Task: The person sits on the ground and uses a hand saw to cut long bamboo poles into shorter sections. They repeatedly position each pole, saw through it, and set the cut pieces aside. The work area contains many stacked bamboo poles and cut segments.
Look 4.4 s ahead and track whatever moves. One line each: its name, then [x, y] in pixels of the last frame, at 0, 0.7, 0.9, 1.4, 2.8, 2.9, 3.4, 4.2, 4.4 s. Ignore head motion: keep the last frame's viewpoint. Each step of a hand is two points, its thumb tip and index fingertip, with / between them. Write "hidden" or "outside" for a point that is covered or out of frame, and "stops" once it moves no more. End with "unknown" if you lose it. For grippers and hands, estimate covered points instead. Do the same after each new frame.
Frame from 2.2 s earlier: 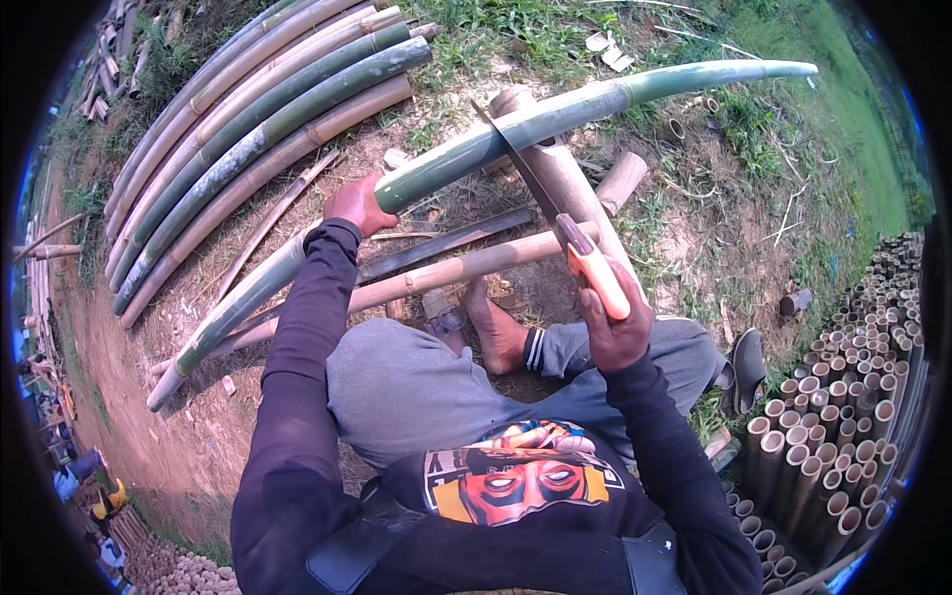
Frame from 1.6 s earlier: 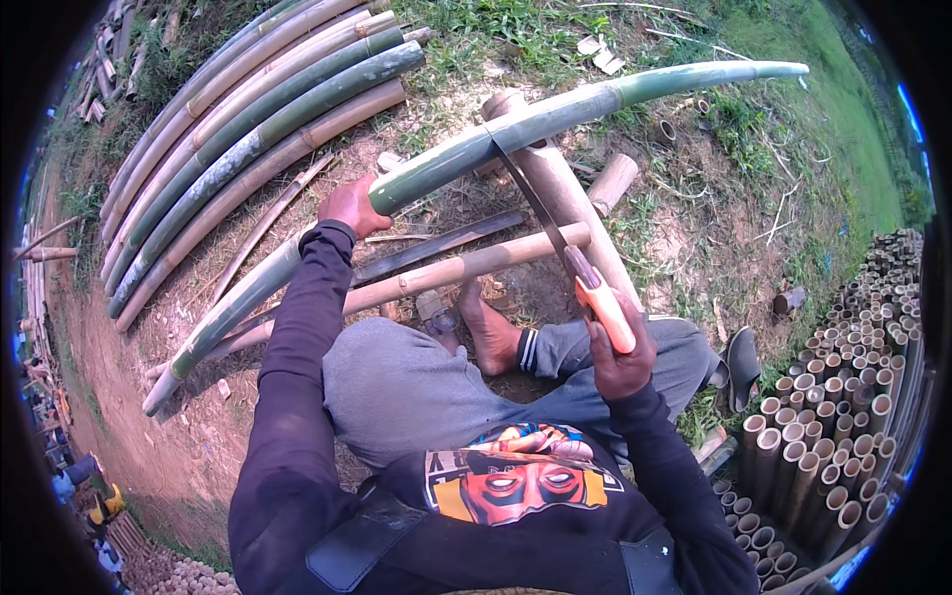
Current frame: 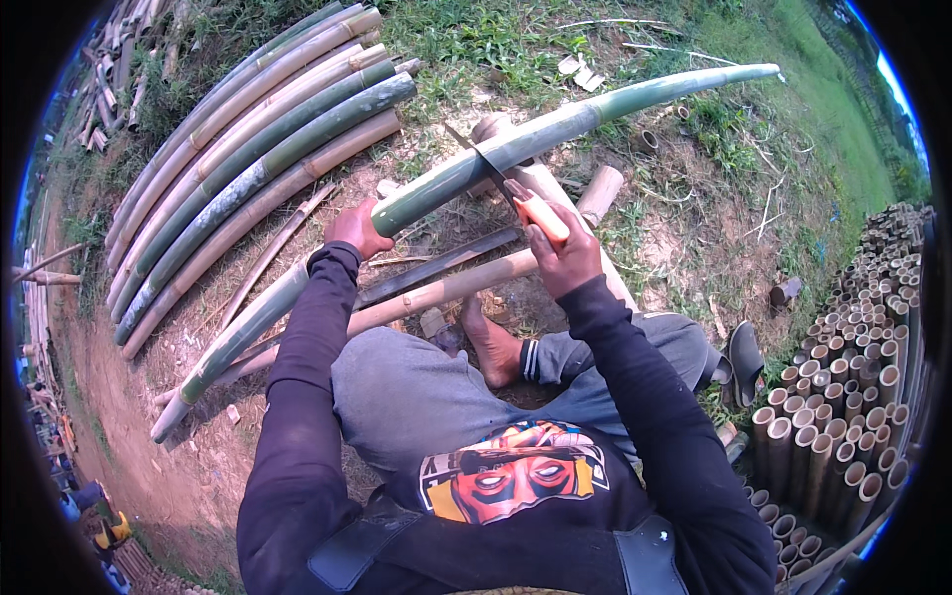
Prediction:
hand saw with orange handle: [509, 189] [560, 265] [517, 200] [531, 219] [486, 209] [482, 210] [496, 235] stops
green and cream bamboo pole: [390, 216] [393, 221] [390, 223] [391, 218] [296, 367] [291, 373] [245, 311] [221, 142] [221, 142]
green and cream bamboo pole: hidden hidden hidden hidden [599, 112] [599, 112] [599, 112] [599, 112] [623, 107]
left hand: [388, 242]/[374, 205] [387, 249]/[374, 216] [388, 250]/[374, 217] [389, 246]/[375, 211] [332, 341]/[294, 329] [295, 365]/[267, 388] [227, 304]/[241, 311] [474, 208]/[446, 157] [503, 181]/[487, 132]
right hand: [529, 227]/[545, 203] [580, 314]/[589, 295] [539, 241]/[551, 230] [550, 258]/[563, 246] [515, 234]/[520, 209] [523, 236]/[531, 207] [526, 170]/[530, 162] [565, 333]/[567, 310] [567, 340]/[572, 320]

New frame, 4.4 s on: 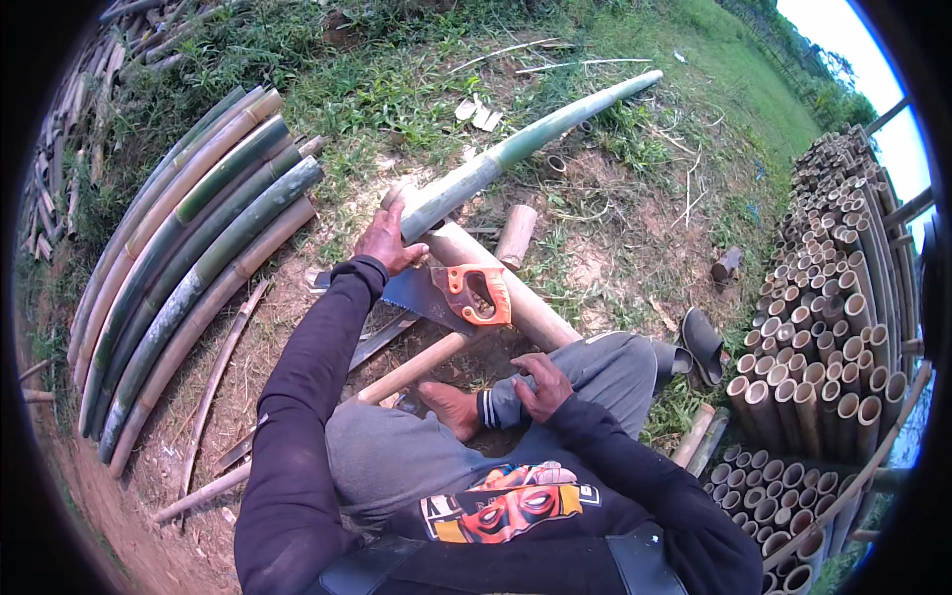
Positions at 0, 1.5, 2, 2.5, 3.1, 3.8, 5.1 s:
green and cream bamboo pole: [521, 144] [300, 317] [300, 317] [316, 310] [247, 392] [247, 392] [327, 301]
thin tan bamboo pole: [372, 394] [309, 434] [295, 457] [359, 432] [307, 443] [296, 374] [312, 307]
left hand: [420, 247]/[395, 202] [354, 422]/[346, 400] [341, 439]/[339, 427] [299, 354]/[284, 314] [347, 429]/[316, 388] [319, 379]/[307, 344] [316, 315]/[304, 294]
right hand: [516, 383]/[516, 363] [468, 348]/[452, 322] [452, 376]/[435, 348] [471, 386]/[453, 365] [470, 355]/[447, 335] [453, 275]/[425, 251] [448, 308]/[434, 285]

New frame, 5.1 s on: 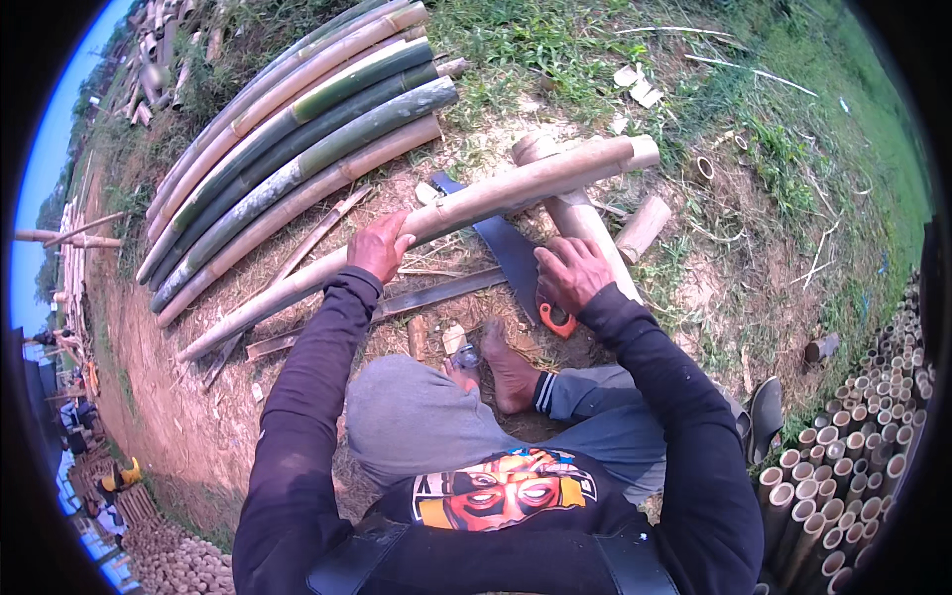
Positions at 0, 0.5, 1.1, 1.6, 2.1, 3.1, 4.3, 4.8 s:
hand saw with orange handle: [516, 265] [528, 253] [530, 255] [534, 260] [522, 265] [686, 222] [660, 185] [656, 181]
green and cream bamboo pole: [424, 232] [370, 251] [341, 264] [349, 255] [416, 228] [419, 222] stops
thin tan bamboo pole: [409, 229] [321, 280] [312, 270] [321, 254] [405, 211] [411, 215] [415, 329] [337, 361]
left hand: [410, 238]/[405, 214] [424, 230]/[415, 219] [423, 216]/[416, 207] [422, 214]/[417, 203] [404, 218]/[404, 197] [402, 216]/[401, 193] [397, 335]/[399, 305] [432, 257]/[423, 209]
right hand: [548, 278]/[542, 249] [570, 325]/[572, 299] [571, 320]/[574, 293] [580, 322]/[583, 300] [559, 320]/[571, 329] [700, 285]/[719, 262] [678, 226]/[693, 206] [678, 235]/[690, 216]

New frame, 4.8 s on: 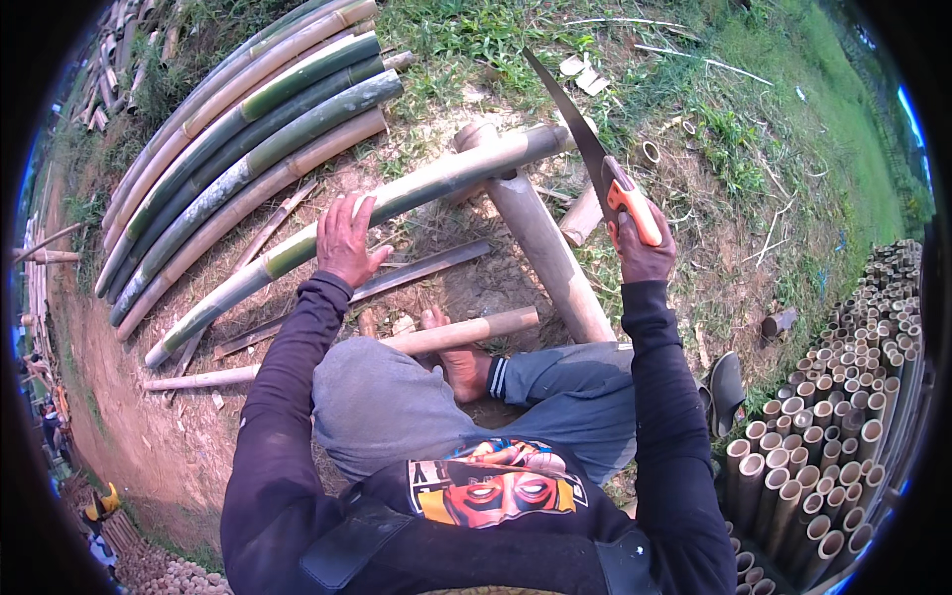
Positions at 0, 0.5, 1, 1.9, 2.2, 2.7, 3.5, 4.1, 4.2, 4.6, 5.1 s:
hand saw with orange handle: [598, 164] [562, 173] [560, 171] [584, 186] [578, 205] [577, 222] [558, 172] [598, 261] [587, 242] [588, 237] [570, 190]
green and cream bamboo pole: [364, 211] [348, 223] [356, 216] [356, 216] [366, 213] [365, 213] [360, 216] [349, 223] stops
left hand: [378, 249]/[368, 202] [354, 246]/[345, 204] [448, 200]/[440, 165] [471, 179]/[455, 146] [520, 145]/[501, 138] [519, 145]/[500, 138] [521, 147]/[501, 132] [443, 198]/[431, 171] stops
right hand: [622, 216]/[634, 197] [583, 228]/[603, 205] [583, 221]/[598, 194] [606, 251]/[618, 224] [598, 271]/[611, 241] [602, 293]/[613, 264] [583, 232]/[596, 203] [619, 323]/[633, 291] [609, 300]/[623, 268] [615, 303]/[627, 272] [597, 251]/[609, 227]

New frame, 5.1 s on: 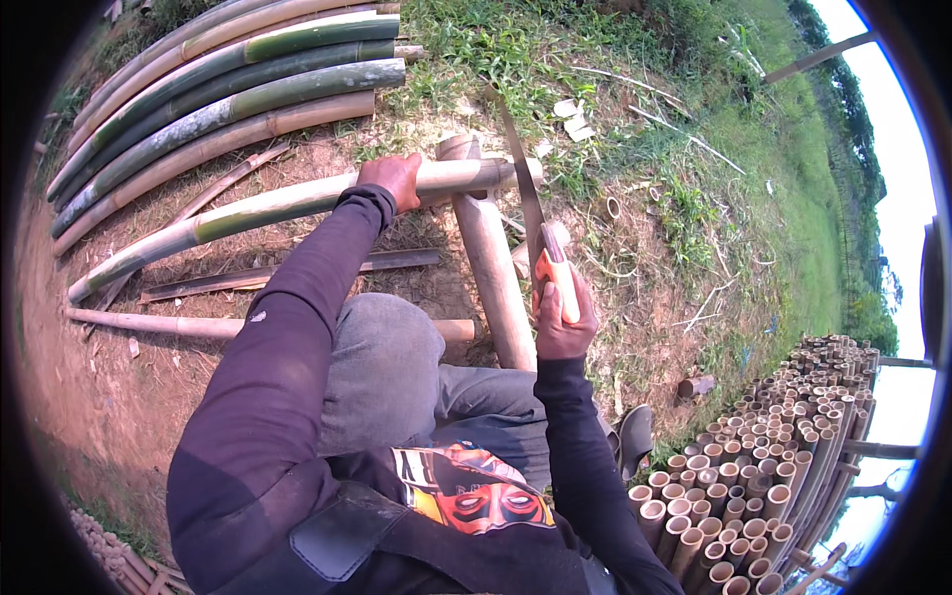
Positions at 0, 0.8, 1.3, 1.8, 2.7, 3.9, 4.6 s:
hand saw with orange handle: [537, 226] [545, 283] [550, 306] [547, 289] [529, 171] [538, 229] [528, 173]
right hand: [548, 289]/[563, 269] [562, 340]/[575, 312] [562, 370]/[575, 343] [561, 354]/[575, 328] [539, 222]/[553, 205] [549, 280]/[566, 259] [536, 226]/[551, 209]

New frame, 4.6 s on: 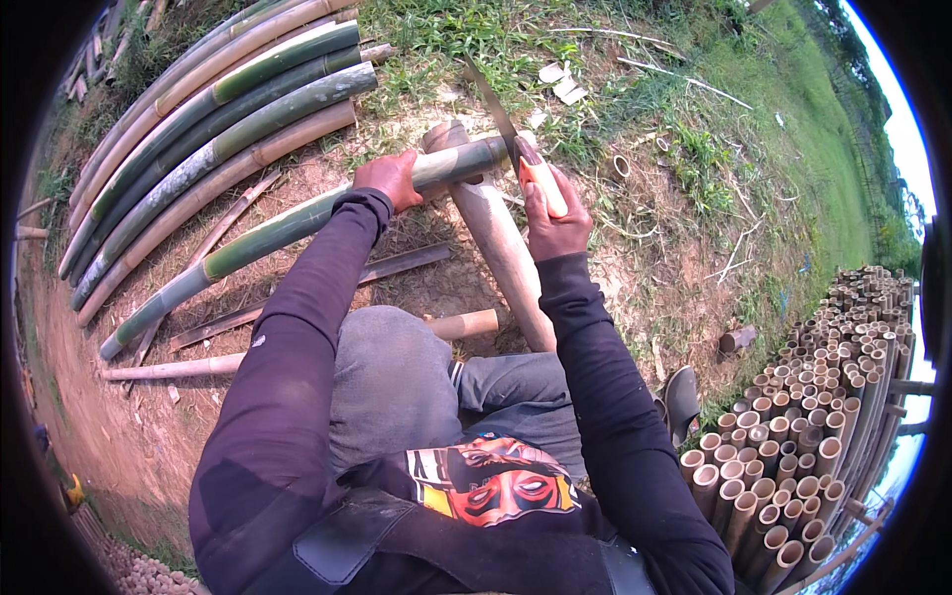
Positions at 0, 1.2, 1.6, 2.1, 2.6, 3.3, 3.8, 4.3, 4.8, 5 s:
hand saw with orange handle: [516, 149] [534, 197] [527, 182] [536, 190] [531, 169] [560, 266] [553, 245] [545, 220] [526, 165] [560, 290]
right hand: [536, 202]/[550, 181] [547, 262]/[564, 237] [547, 250]/[562, 225] [545, 242]/[563, 218] [547, 229]/[562, 208] [576, 324]/[589, 296] [566, 304]/[581, 275] [558, 280]/[574, 256] [543, 225]/[557, 206] [572, 344]/[588, 314]

